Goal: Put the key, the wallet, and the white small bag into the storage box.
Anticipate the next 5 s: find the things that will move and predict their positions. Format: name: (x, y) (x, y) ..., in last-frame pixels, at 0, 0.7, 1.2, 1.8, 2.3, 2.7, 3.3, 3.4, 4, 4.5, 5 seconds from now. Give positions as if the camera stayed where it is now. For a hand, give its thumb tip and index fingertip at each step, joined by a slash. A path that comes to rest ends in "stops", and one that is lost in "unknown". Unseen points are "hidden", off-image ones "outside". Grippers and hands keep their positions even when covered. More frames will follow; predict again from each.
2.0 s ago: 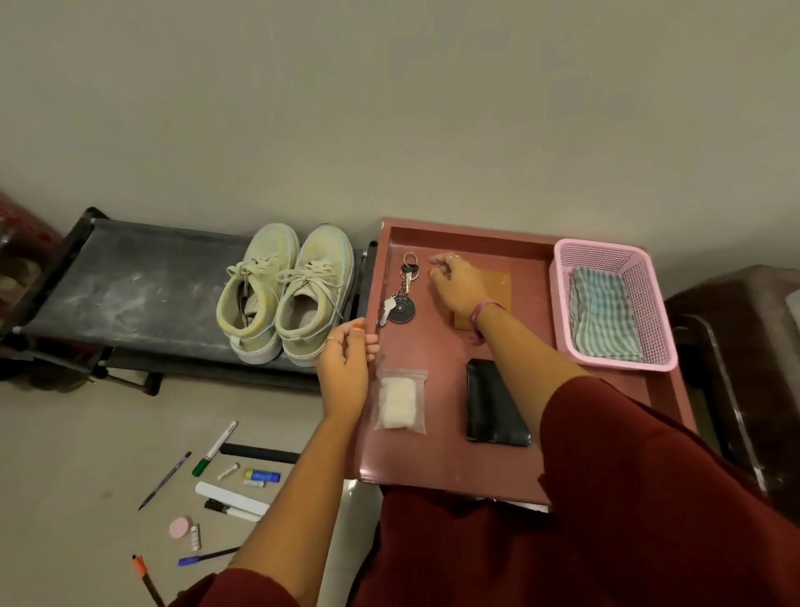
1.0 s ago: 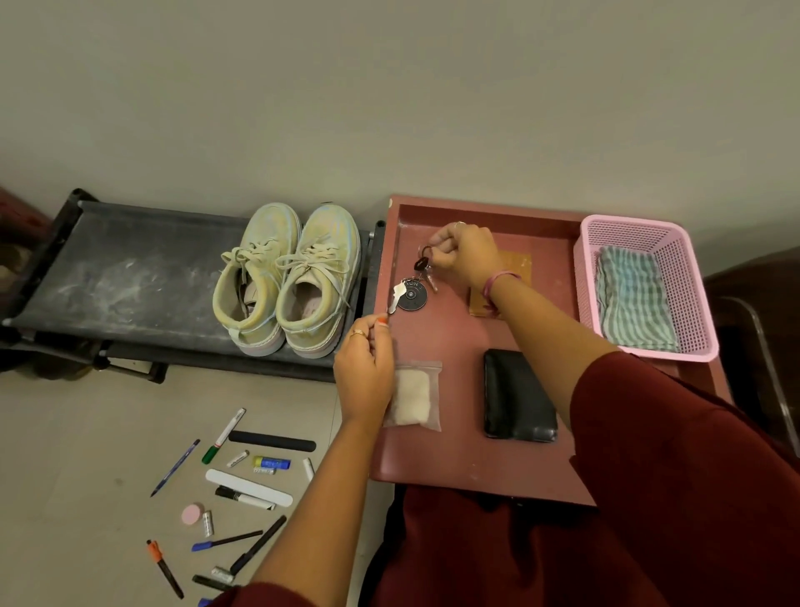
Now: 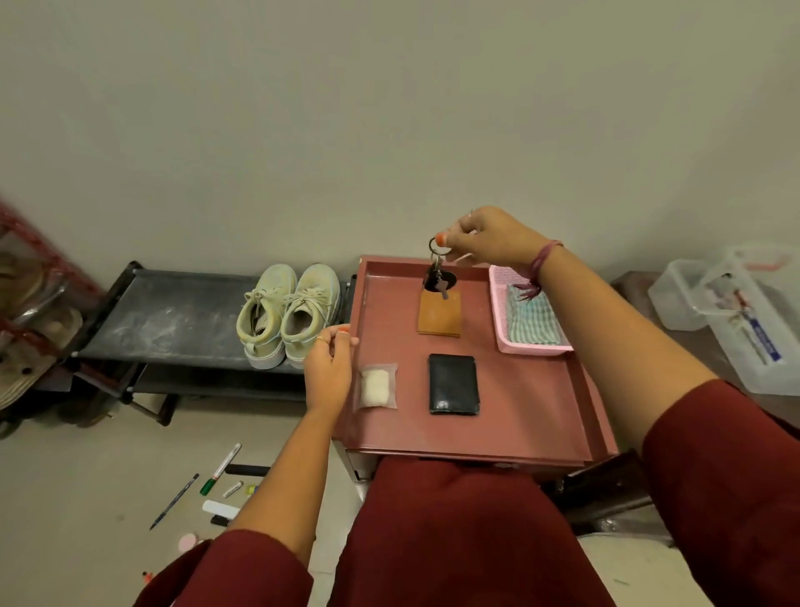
bunch of keys with black fob: (439, 273) (734, 247) outside (706, 291) (681, 298) (669, 303) stops
left hand: (343, 332)/(355, 329) (510, 320)/(528, 319) (677, 329)/(669, 303) (697, 320)/(692, 285) (701, 310)/(689, 286) (702, 315)/(689, 286) (619, 316)/(611, 305) (591, 318)/(589, 309) (532, 327)/(533, 318) (431, 341)/(430, 333) (425, 378)/(415, 376)
right hand: (439, 238)/(443, 251) (763, 199)/(783, 170) outside (715, 273)/(706, 253) (689, 292)/(685, 287) (731, 272)/(712, 268) (696, 311)/(697, 307) (694, 313)/(692, 315) (714, 308)/(707, 298) (546, 316)/(546, 309) (443, 322)/(462, 323)

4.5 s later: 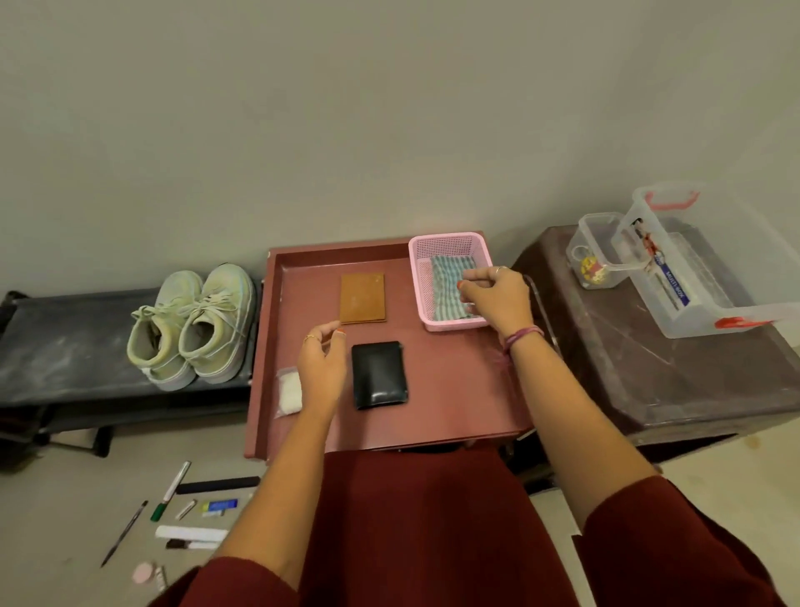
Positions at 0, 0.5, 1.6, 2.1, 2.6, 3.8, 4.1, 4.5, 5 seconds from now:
tan brown wallet: (362, 298) (362, 298) (445, 306) (537, 305) (595, 345) hidden hidden hidden hidden
black leather wallet: (379, 374) (379, 374) (384, 366) (494, 318) (601, 299) (680, 249) (680, 250) (689, 250) (689, 250)
left hand: (338, 337)/(339, 328) (347, 373)/(341, 371) (379, 347)/(385, 355) (473, 298)/(475, 296) (587, 273)/(547, 259) (714, 314)/(702, 280) (714, 315)/(704, 279) (680, 329)/(673, 288) (426, 359)/(431, 337)
right hand: (456, 292)/(457, 283) (364, 309)/(386, 306) (465, 326)/(476, 311) (555, 339)/(549, 315) (654, 321)/(646, 301) (697, 259)/(700, 273) (700, 266)/(700, 276) (718, 243)/(711, 242) (544, 292)/(540, 283)

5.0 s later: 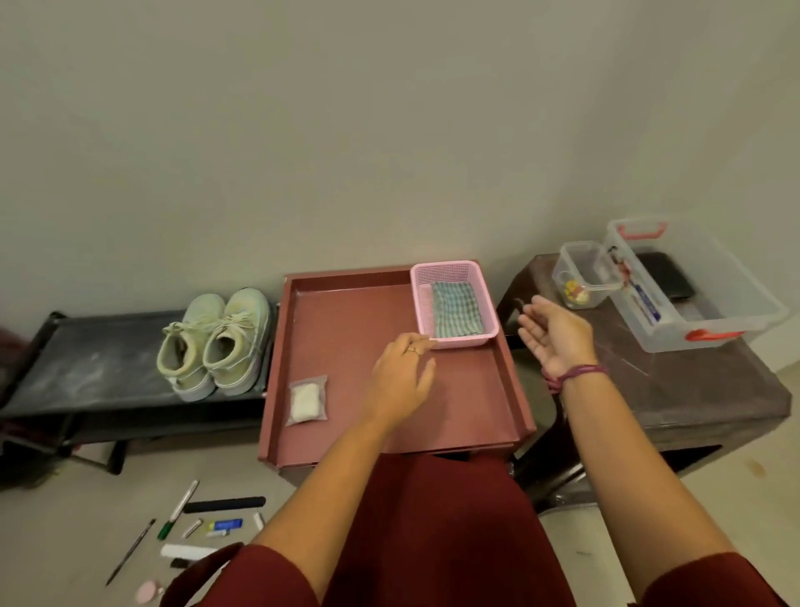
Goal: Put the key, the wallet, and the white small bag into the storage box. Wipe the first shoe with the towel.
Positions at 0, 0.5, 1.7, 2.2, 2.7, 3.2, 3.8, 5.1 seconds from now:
small white plastic bag: (306, 400) (306, 400) (347, 365) (457, 338) (584, 301) (720, 268) (692, 310) (680, 319)
left hand: (424, 364)/(429, 346) (306, 414)/(295, 414) (332, 372)/(341, 370) (452, 337)/(452, 332) (575, 295)/(572, 296) (686, 316)/(685, 287) (680, 354)/(689, 310) (384, 345)/(388, 335)
right hand: (527, 306)/(523, 298) (368, 374)/(366, 367) (368, 355)/(363, 356) (477, 303)/(470, 309) (622, 292)/(612, 293) (745, 268)/(760, 272) (714, 308)/(720, 311) (526, 299)/(524, 295)

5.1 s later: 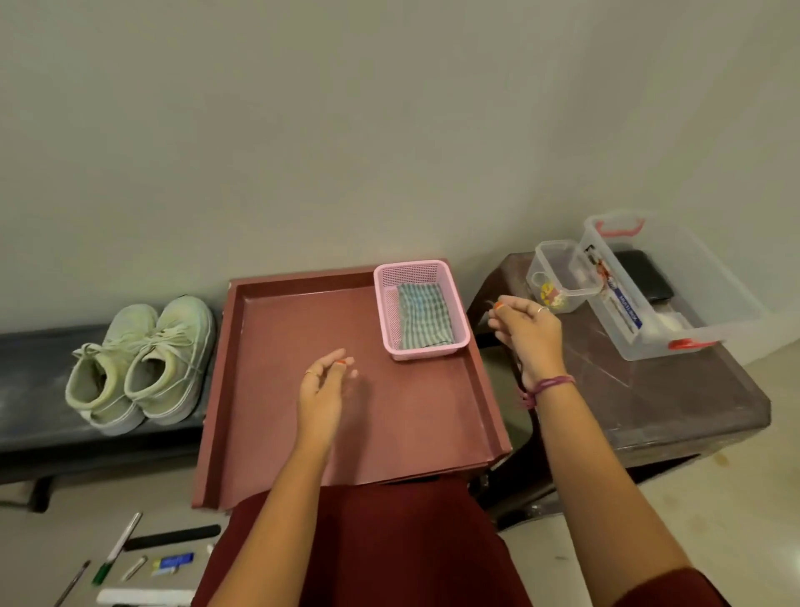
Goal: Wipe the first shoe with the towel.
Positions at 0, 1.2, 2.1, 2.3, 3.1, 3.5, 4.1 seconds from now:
green checked towel: (425, 315) (420, 306) (321, 410) (284, 430) (297, 407) (315, 412) (352, 442)
pale green sneaker: (170, 359) (170, 359) (170, 359) (170, 359) (170, 359) (169, 360) (198, 366)
left hand: (340, 365)/(345, 352) (279, 395)/(288, 389) (300, 436)/(287, 414) (274, 456)/(256, 428) (149, 394)/(156, 385) (132, 361)/(138, 367) (126, 349)/(156, 352)
right hand: (500, 308)/(498, 303) (418, 303)/(417, 300) (354, 385)/(314, 379) (285, 419)/(272, 395) (294, 406)/(299, 380) (314, 412)/(318, 381) (355, 444)/(348, 398)

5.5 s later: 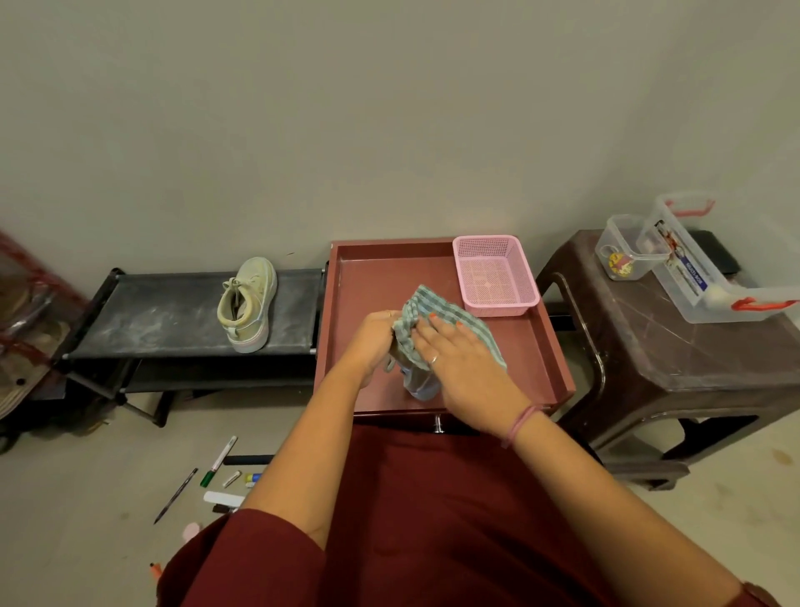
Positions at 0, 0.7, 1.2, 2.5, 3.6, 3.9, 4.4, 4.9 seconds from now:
green checked towel: (448, 325) (453, 323) (445, 341) (444, 312) (470, 339) (488, 342) (467, 340) (457, 349)
pale green sneaker: (418, 367) (419, 359) (402, 366) (423, 357) (437, 357) (464, 360) (444, 372) (434, 375)
left hand: (405, 317)/(420, 331) (408, 321)/(418, 325) (394, 321)/(413, 323) (404, 310)/(420, 318) (428, 314)/(440, 328) (452, 318)/(462, 327) (439, 330)/(448, 342) (417, 322)/(436, 341)
right hand: (432, 367)/(411, 326) (444, 353)/(429, 315) (410, 371)/(409, 327) (459, 341)/(438, 300) (482, 360)/(443, 317) (513, 370)/(471, 324) (453, 376)/(449, 321) (434, 357)/(426, 315)

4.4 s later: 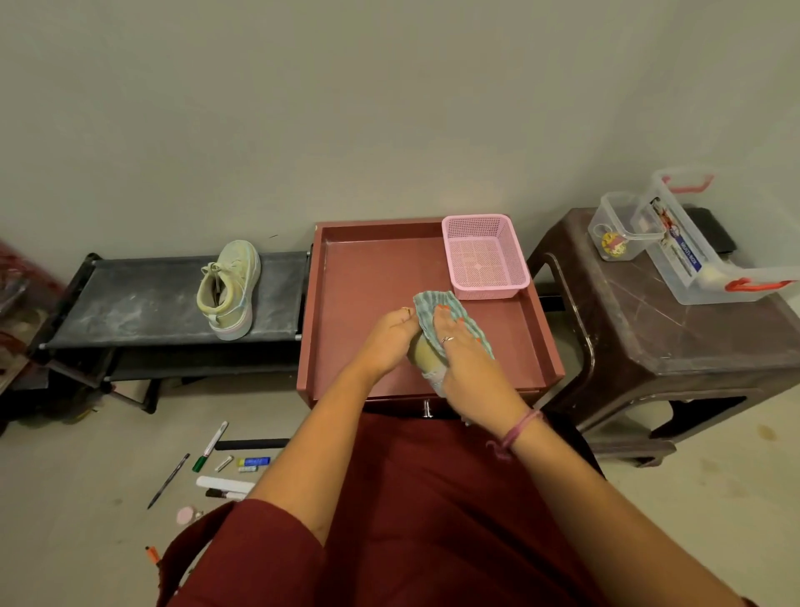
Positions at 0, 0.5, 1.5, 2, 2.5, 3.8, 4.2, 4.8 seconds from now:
green checked towel: (451, 327) (441, 337) (433, 333) (424, 338) (437, 335) (414, 325) (414, 318) (409, 324)
pale green sneaker: (429, 359) (418, 363) hidden hidden hidden (415, 348) (426, 347) (433, 343)
left hand: (422, 317)/(432, 330) (400, 309)/(419, 328) (394, 305)/(419, 315) (396, 303)/(411, 320) (395, 299)/(410, 314) (379, 330)/(393, 329) (395, 332)/(408, 336) (404, 334)/(417, 343)
right hand: (437, 364)/(433, 307) (417, 345)/(409, 301) (447, 365)/(408, 327) (451, 376)/(413, 336) (431, 372)/(402, 339) (434, 357)/(409, 315) (422, 346)/(411, 310) (432, 343)/(408, 315)

